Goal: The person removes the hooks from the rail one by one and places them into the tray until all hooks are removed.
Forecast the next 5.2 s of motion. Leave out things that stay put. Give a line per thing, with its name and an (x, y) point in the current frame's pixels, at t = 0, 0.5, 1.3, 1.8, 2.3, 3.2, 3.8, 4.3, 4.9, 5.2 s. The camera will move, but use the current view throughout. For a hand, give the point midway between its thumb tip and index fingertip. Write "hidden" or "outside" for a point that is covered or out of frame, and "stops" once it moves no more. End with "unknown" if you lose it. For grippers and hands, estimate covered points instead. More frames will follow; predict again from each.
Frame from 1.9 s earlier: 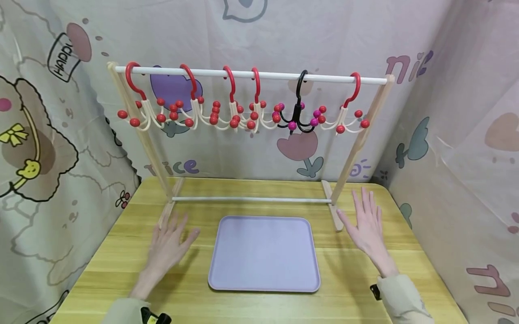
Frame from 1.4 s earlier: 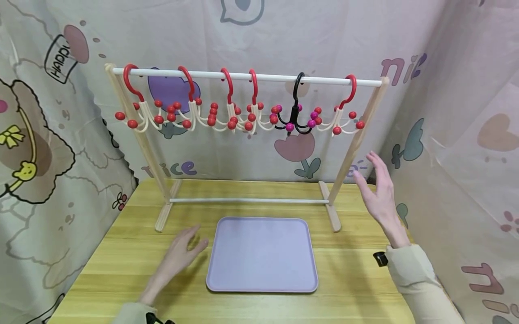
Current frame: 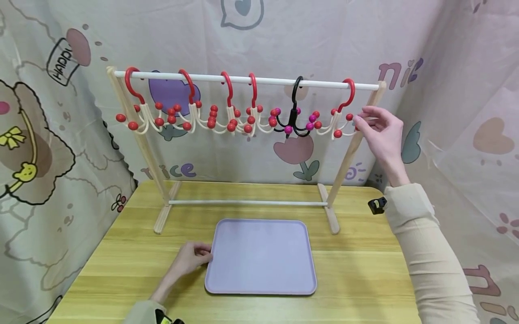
red and cream multi-prong hook: (337, 118) (337, 118) (341, 117) (348, 110) (349, 124) (296, 194) (259, 223) (239, 229) (232, 230) (230, 229)
right hand: (356, 112) (351, 102) (350, 92) (362, 85) (364, 101) (304, 188) (261, 217) (241, 221) (232, 221) (230, 221)

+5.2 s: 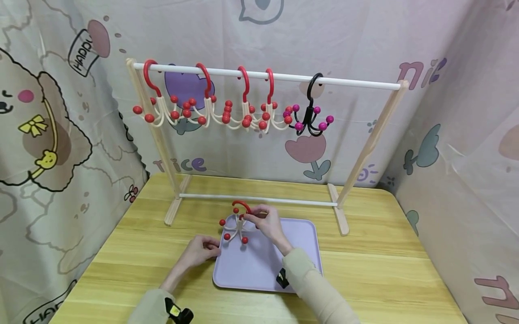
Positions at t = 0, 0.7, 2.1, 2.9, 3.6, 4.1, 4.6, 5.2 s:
right hand: (240, 217) (241, 217) (251, 216) (265, 212) (283, 202) (299, 179) (310, 151) (317, 130)

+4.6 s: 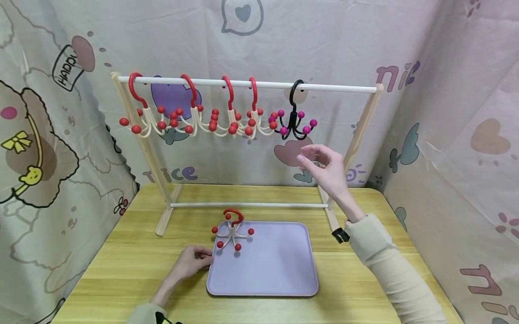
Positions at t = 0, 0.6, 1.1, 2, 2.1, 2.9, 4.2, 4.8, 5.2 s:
black hook with magenta balls: (293, 120) (293, 120) (293, 120) (291, 119) (291, 119) (296, 118) (302, 113) (308, 110) (310, 115)
right hand: (295, 154) (300, 133) (297, 119) (287, 96) (287, 96) (296, 99) (305, 93) (312, 89) (315, 96)

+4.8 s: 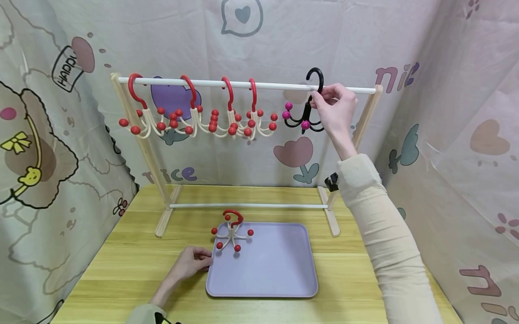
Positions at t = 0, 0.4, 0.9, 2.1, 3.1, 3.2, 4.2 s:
black hook with magenta balls: (307, 111) (309, 116) (305, 139) (286, 179) (271, 211) (270, 213) (266, 227)
right hand: (311, 90) (315, 97) (310, 123) (290, 172) (272, 207) (272, 209) (266, 224)

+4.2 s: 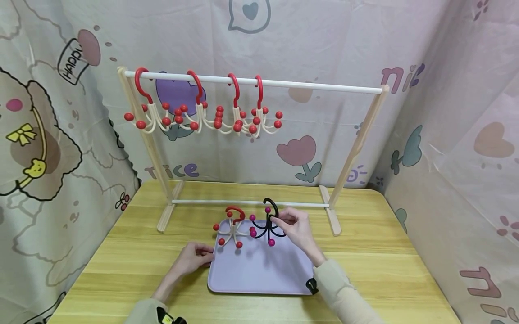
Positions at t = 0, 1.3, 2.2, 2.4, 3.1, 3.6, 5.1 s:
black hook with magenta balls: (268, 224) (261, 228) stops
right hand: (269, 221) (260, 226) (257, 228) (256, 229) (258, 230) (262, 217) (278, 148)

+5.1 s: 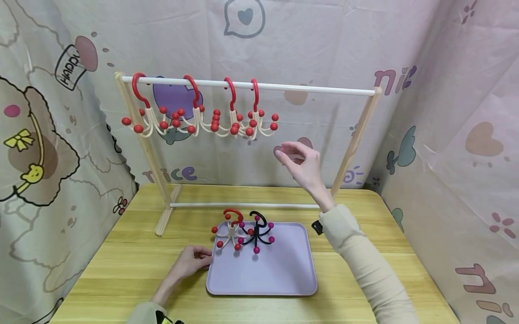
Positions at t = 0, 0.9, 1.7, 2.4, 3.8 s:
right hand: (274, 149) (275, 121) (259, 100) (247, 92) (254, 96)

